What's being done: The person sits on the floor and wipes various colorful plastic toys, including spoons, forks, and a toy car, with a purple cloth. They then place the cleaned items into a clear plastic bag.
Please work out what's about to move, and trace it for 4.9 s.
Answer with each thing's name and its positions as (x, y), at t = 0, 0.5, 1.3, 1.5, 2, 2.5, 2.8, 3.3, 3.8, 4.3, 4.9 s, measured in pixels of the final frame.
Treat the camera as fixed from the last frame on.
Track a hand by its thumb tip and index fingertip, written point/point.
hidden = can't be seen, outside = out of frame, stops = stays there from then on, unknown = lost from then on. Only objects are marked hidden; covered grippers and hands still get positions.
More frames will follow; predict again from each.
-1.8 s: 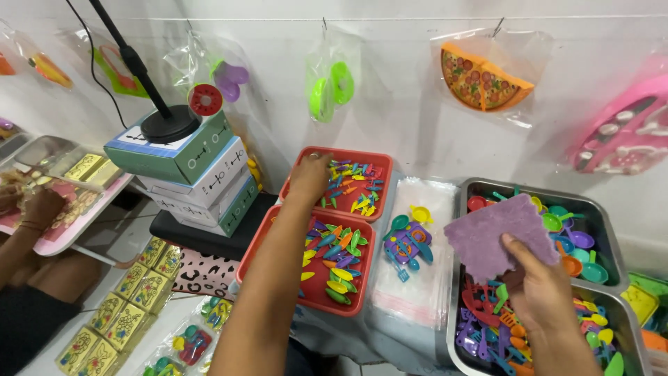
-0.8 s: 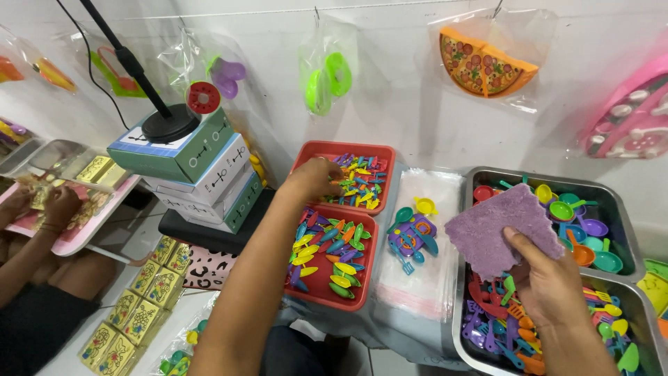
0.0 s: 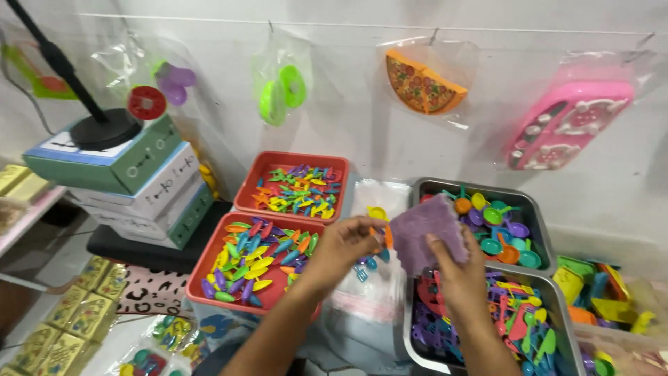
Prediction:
purple cloth: (426, 234) (388, 251) (392, 259) (388, 259) (410, 248) (398, 246) (385, 250) (392, 262) (394, 254) (397, 257) (410, 251)
small orange two-pronged toy: (388, 236) hidden hidden hidden hidden (377, 237) (368, 236) hidden hidden hidden (378, 253)
left hand: (379, 243)/(387, 226) (379, 262)/(379, 238) (383, 258)/(383, 251) (383, 263)/(382, 251) (386, 254)/(384, 249) (377, 248)/(374, 238) (377, 246)/(374, 240) (368, 249)/(373, 236) (382, 258)/(380, 242) (390, 255)/(382, 244) (378, 244)/(378, 237)
right hand: (432, 240)/(438, 225) (400, 264)/(394, 235) (391, 249)/(388, 254) (392, 256)/(392, 250) (429, 236)/(422, 236) (401, 241)/(398, 233) (391, 250)/(380, 237) (401, 249)/(389, 244) (399, 253)/(399, 248) (405, 245)/(404, 241) (429, 231)/(417, 242)

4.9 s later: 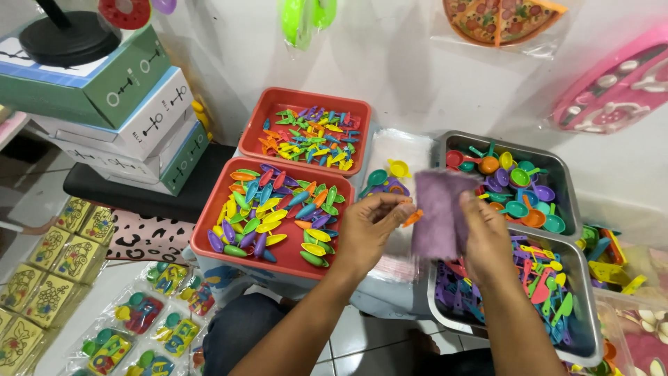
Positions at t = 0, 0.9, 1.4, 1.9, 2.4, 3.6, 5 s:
purple cloth: (443, 215) (487, 200) (481, 205) (473, 203) (447, 213) (437, 222) (458, 217)
small orange two-pronged toy: (413, 217) (393, 192) (393, 192) (393, 192) (393, 192) (393, 192) hidden
blue two-part toy fish: hidden hidden hidden hidden (422, 197) hidden (418, 213)
left hand: (415, 207)/(414, 199) (321, 192)/(323, 181) (298, 227)/(286, 204) (297, 210)/(295, 199) (433, 208)/(427, 190) (421, 228)/(426, 217) (420, 220)/(416, 193)
right hand: (469, 195)/(451, 205) (518, 192)/(515, 181) (507, 193)/(507, 181) (499, 192)/(500, 182) (448, 205)/(443, 196) (438, 212)/(444, 234) (481, 182)/(454, 200)

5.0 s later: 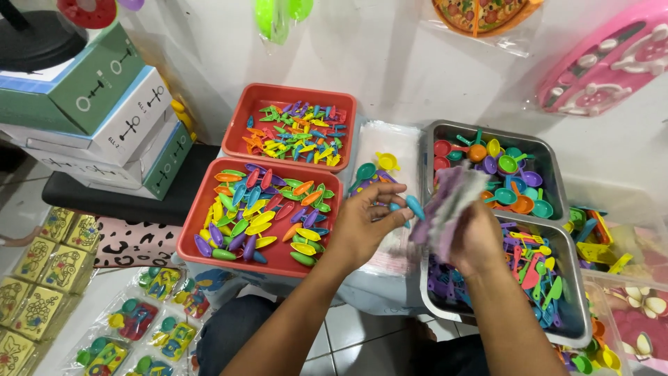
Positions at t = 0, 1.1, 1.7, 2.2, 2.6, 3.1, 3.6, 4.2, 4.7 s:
purple cloth: (449, 211) (422, 226) (407, 221) (418, 206) (422, 201) (428, 217) (428, 219) (434, 222) (425, 226)
blue two-part toy fish: (408, 209) (399, 187) (387, 186) (407, 195) (406, 201) (404, 204) (411, 202) (418, 201) (410, 201)
left hand: (410, 216)/(405, 188) (410, 202)/(393, 180) (396, 196)/(385, 174) (416, 211)/(403, 196) (405, 219)/(407, 201) (391, 214)/(402, 188) (399, 217)/(411, 193) stops
right hand: (470, 174)/(443, 194) (498, 194)/(420, 186) (399, 216)/(406, 211) (456, 207)/(432, 209) (414, 218)/(420, 201) (415, 219)/(418, 204) (423, 213)/(424, 202) (424, 214)/(427, 202) (409, 228)/(422, 215)

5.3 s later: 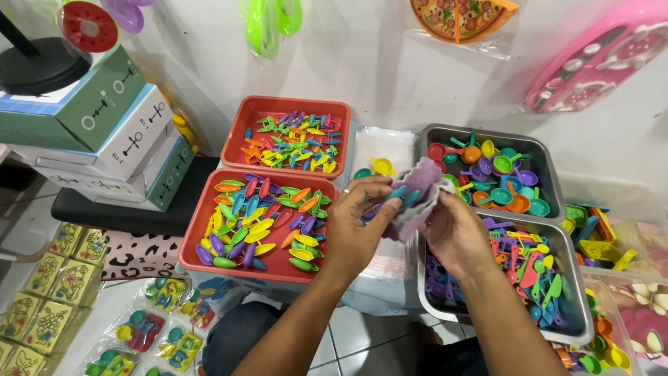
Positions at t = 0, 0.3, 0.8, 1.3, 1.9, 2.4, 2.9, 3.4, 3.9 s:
purple cloth: (416, 201) (421, 221) (468, 194) (450, 207) (440, 169) (411, 141) stops
blue two-part toy fish: (404, 195) (407, 202) (404, 217) (391, 218) stops
clear plastic bag: hidden hidden hidden hidden hidden (372, 250) (372, 250) (372, 250) (378, 238)
blue toy fork: hidden hidden hidden hidden (375, 235) (377, 228) (378, 222) (379, 216) (384, 196)
left hand: (399, 201)/(394, 191) (405, 207)/(401, 197) (407, 218)/(411, 208) (430, 241)/(395, 169) (370, 226)/(367, 194) (355, 218)/(354, 191) (357, 239)/(358, 193) (352, 215)/(374, 197) (362, 221)/(374, 207)
right hand: (446, 190)/(426, 191) (422, 196)/(422, 209) (484, 177)/(489, 176) (477, 195)/(477, 179) (451, 161)/(456, 150) (380, 242)/(374, 222) (383, 211)/(385, 203) (385, 244)/(387, 239) (393, 222)/(392, 221)

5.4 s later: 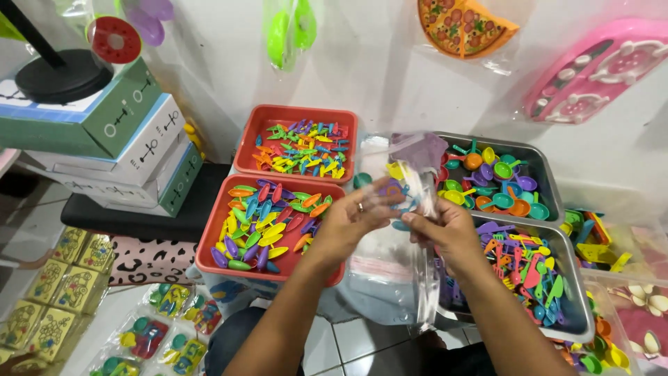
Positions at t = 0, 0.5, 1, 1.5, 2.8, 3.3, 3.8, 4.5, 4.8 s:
purple toy stove: (392, 194) (392, 194) (377, 196) (379, 184) (398, 279) (432, 210) (452, 186) (429, 202) (424, 204)
clear plastic bag: (415, 235) (365, 209) (350, 179) (340, 174) (358, 175) (369, 233) (379, 285) (391, 291) (393, 276)
left hand: (386, 214)/(385, 177) (366, 191)/(369, 183) (349, 183)/(353, 176) (347, 181)/(352, 173) (356, 184)/(362, 176) (374, 204)/(382, 195) (407, 228)/(412, 223) (413, 237)/(415, 231) (408, 230)/(411, 227)
right hand: (408, 218)/(417, 217) (391, 281)/(380, 220) (384, 217)/(379, 165) (385, 209)/(380, 151) (406, 285)/(399, 278) (447, 223)/(443, 212) (469, 192)/(471, 176) (442, 202)/(447, 172) (431, 204)/(436, 178)

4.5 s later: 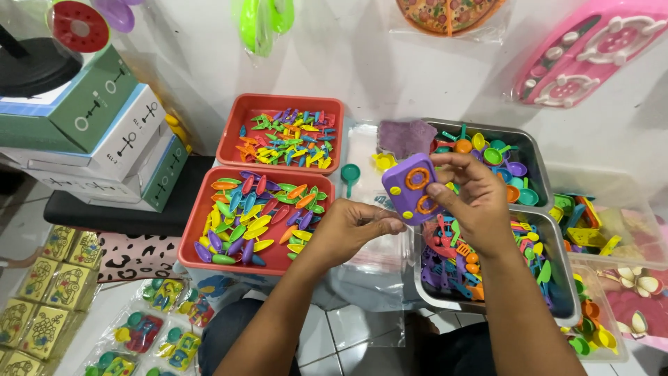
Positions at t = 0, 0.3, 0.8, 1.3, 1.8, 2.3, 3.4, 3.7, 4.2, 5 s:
purple toy stove: (413, 189) (408, 191) (408, 200) (401, 206) (395, 217) (383, 217) (388, 215) (406, 215) (403, 212) (395, 215)
clear plastic bag: (371, 282) (372, 266) (370, 266) (373, 266) (376, 263) (379, 247) (382, 225) (399, 213) (410, 191) (406, 200)
left hand: (398, 225)/(401, 219) (392, 219)/(397, 215) (391, 221)/(394, 220) (392, 221)/(394, 217) (386, 212)/(388, 214) (381, 206)/(389, 196) (390, 212)/(398, 184) (398, 238)/(403, 218) (398, 232)/(400, 220) (394, 234)/(396, 217)
right hand: (428, 188)/(432, 158) (416, 191)/(421, 164) (414, 196)/(414, 178) (409, 202)/(409, 187) (389, 224)/(388, 185) (399, 222)/(402, 205) (406, 215)/(408, 208) (435, 210)/(440, 202) (441, 193)/(440, 188) (419, 200)/(424, 189)

